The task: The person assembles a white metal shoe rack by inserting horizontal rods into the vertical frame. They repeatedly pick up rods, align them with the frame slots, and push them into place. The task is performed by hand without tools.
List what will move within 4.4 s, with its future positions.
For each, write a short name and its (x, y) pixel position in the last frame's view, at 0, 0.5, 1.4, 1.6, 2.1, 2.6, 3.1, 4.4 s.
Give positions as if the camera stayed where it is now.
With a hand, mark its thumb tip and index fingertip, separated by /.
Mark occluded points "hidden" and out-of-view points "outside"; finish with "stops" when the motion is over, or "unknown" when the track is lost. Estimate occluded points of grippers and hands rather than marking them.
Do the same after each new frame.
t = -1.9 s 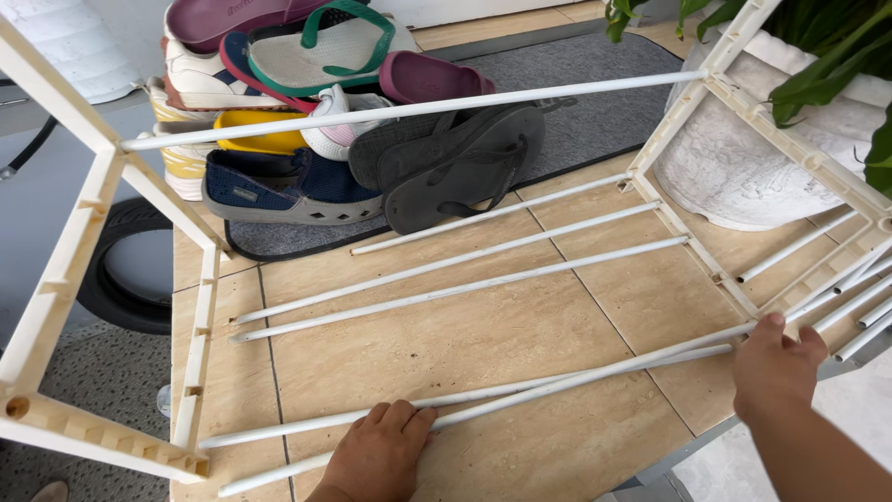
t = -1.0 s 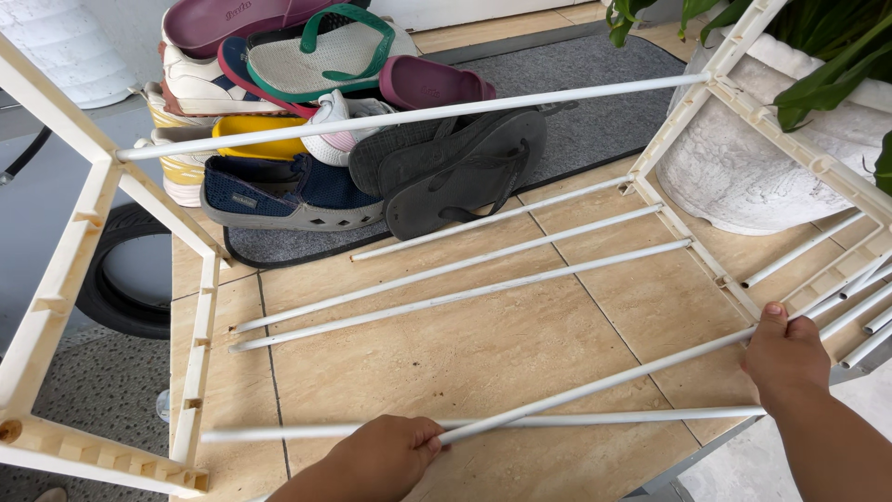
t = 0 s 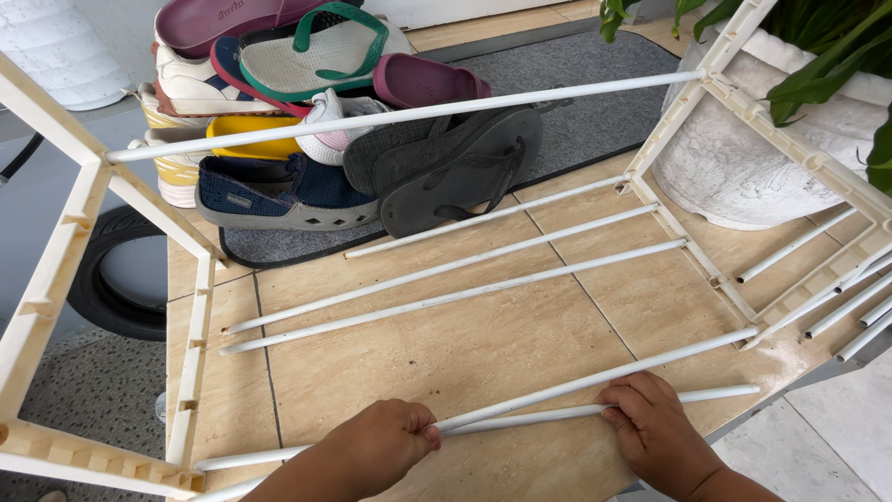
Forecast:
white metal rod: (481, 424) (527, 415) (779, 420) outside outside outside outside hidden
white metal rod: (481, 416) (489, 413) (558, 397) (629, 383) (642, 379) (601, 387) (552, 397) (566, 404)
left hand: (438, 435)/(430, 456) (442, 440)/(423, 440) (576, 444)/(550, 437) (666, 441)/(626, 445) (662, 429)/(659, 436) (628, 411)/(615, 382) (542, 393)/(541, 370) (555, 402)/(566, 433)
right hand: (605, 412)/(601, 403) (644, 418)/(635, 405) outside (794, 406)/(828, 422) (809, 376)/(808, 375) (847, 333)/(857, 342) (875, 292)/(885, 296) (747, 291)/(770, 308)

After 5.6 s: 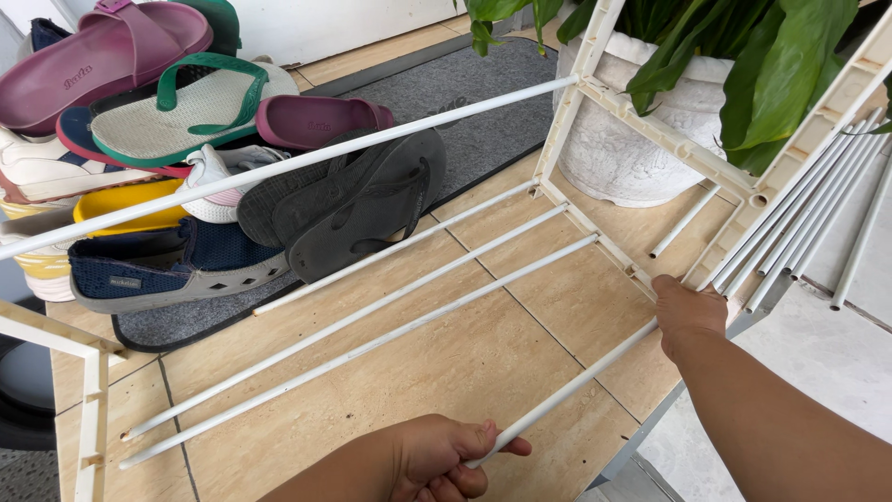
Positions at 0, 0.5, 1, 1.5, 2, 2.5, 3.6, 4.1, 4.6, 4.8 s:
white metal rod: (496, 443) (501, 436) (495, 462) (515, 424) (588, 430) (750, 328) (788, 245) hidden hidden hidden
left hand: (494, 427)/(523, 459) (493, 460)/(496, 429) (476, 463)/(494, 475) (493, 440)/(519, 442) (514, 476)/(528, 487) (579, 449)/(591, 448) (505, 342)/(499, 365) (237, 212)/(228, 233) (166, 219)/(151, 223) (173, 238)/(158, 233)
right hand: (659, 279)/(674, 291) (662, 278)/(676, 293) (663, 276)/(678, 293) (690, 314)/(695, 328) (683, 374)/(664, 384) (628, 396)/(619, 403) (758, 288)/(750, 288) (593, 323)/(598, 319) (510, 307)/(504, 280) (504, 302)/(503, 290)

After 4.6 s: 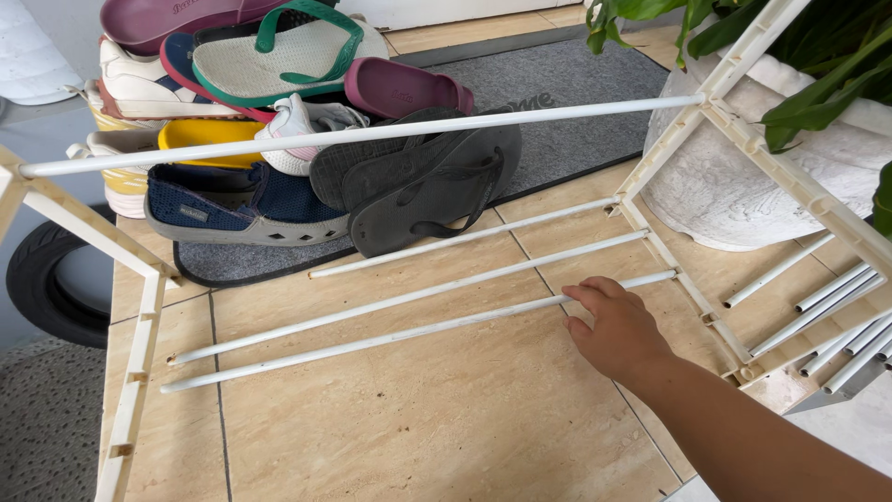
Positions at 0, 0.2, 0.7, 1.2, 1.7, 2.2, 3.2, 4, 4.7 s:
white metal rod: (425, 329) (432, 340) (435, 345) (446, 333) (424, 317) (402, 340) (843, 463) outside hidden
left hand: (265, 158)/(247, 158) (267, 179)/(251, 170) (331, 311)/(315, 289) (223, 361)/(194, 373) (179, 332)/(131, 367) (170, 277)/(117, 335) outside (688, 460)/(630, 431) (530, 367)/(506, 338)
right hand: (571, 321)/(569, 291) (565, 314)/(565, 300) (569, 314)/(571, 302) (576, 309)/(578, 299) (641, 292)/(646, 280) (627, 353)/(632, 346) (735, 470)/(748, 453) outside (810, 399)/(807, 393)

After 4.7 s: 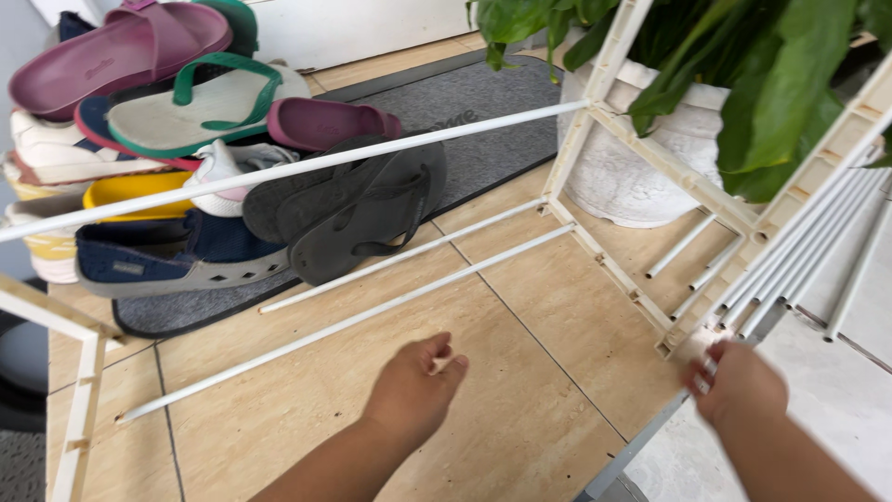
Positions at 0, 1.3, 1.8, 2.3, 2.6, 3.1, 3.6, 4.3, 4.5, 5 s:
white metal rod: (362, 315) (362, 321) (372, 322) (406, 371) (318, 385) (361, 383) (407, 415) (416, 388) (589, 303) (864, 267)
white plastic rack side frame: (672, 167) (666, 165) (657, 159) (704, 188) stops
left hand: (463, 361)/(444, 340) (327, 339)/(329, 334) (324, 337)/(327, 354) (323, 375)/(320, 399) (282, 392)/(273, 407) (306, 411)/(303, 417) (404, 428)/(410, 419) (284, 426)/(297, 404) (377, 371)/(385, 342) (554, 348)/(569, 331)
right hand: (717, 350)/(715, 345) (582, 244)/(577, 220) (568, 255)/(570, 214) (598, 337)/(576, 339) (629, 376)/(626, 385) (650, 309)/(660, 303) (634, 364)/(607, 330) (645, 335)/(618, 360) (669, 333)/(629, 336) outside

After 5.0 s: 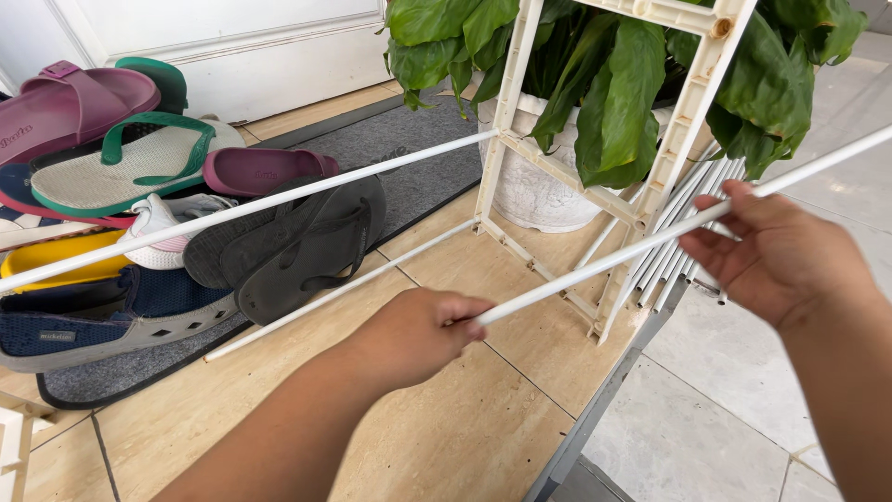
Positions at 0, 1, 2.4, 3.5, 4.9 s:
white metal rod: (251, 208) (251, 208) (251, 208) (229, 221) (219, 224)
white plastic rack side frame: (17, 425) (17, 425) (17, 425) outside outside
left hand: (482, 332)/(495, 318) (567, 356)/(561, 345) (113, 344)/(106, 329) outside outside
right hand: (738, 188)/(717, 195) (675, 267)/(668, 275) (452, 343)/(448, 339) outside outside

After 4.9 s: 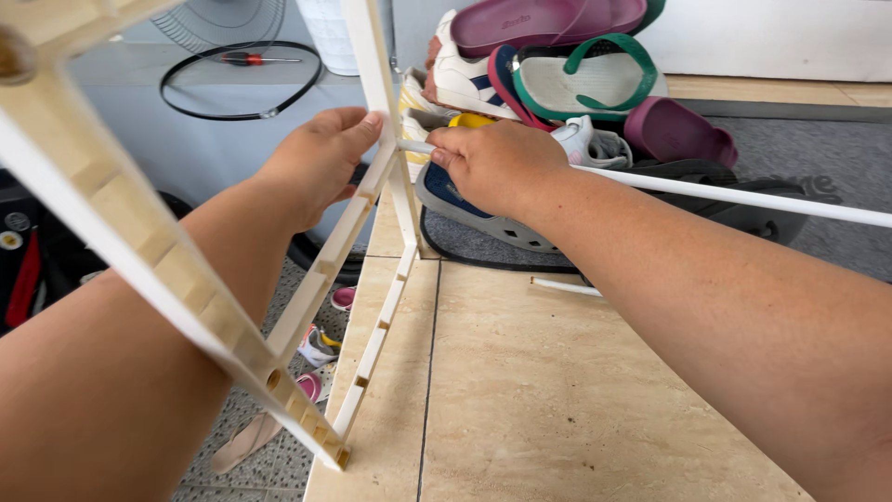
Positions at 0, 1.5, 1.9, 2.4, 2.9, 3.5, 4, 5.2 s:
white metal rod: (690, 190) (667, 203) (676, 200) (749, 218) (793, 231) (793, 231) (793, 231) (843, 237)
white plastic rack side frame: (332, 258) (299, 275) (321, 279) (342, 295) (458, 288) (660, 491) (670, 471) (674, 424)
left hand: (374, 119)/(372, 124) (362, 167)/(363, 124) (380, 176)/(380, 127) (397, 189)/(395, 138) (333, 204)/(321, 143) (578, 368)/(593, 302) (682, 289)/(684, 226) outside
right hand: (435, 153)/(431, 147) (406, 173)/(419, 179) (436, 181)/(454, 172) (531, 225)/(526, 170) outside/(684, 389) outside outside outside

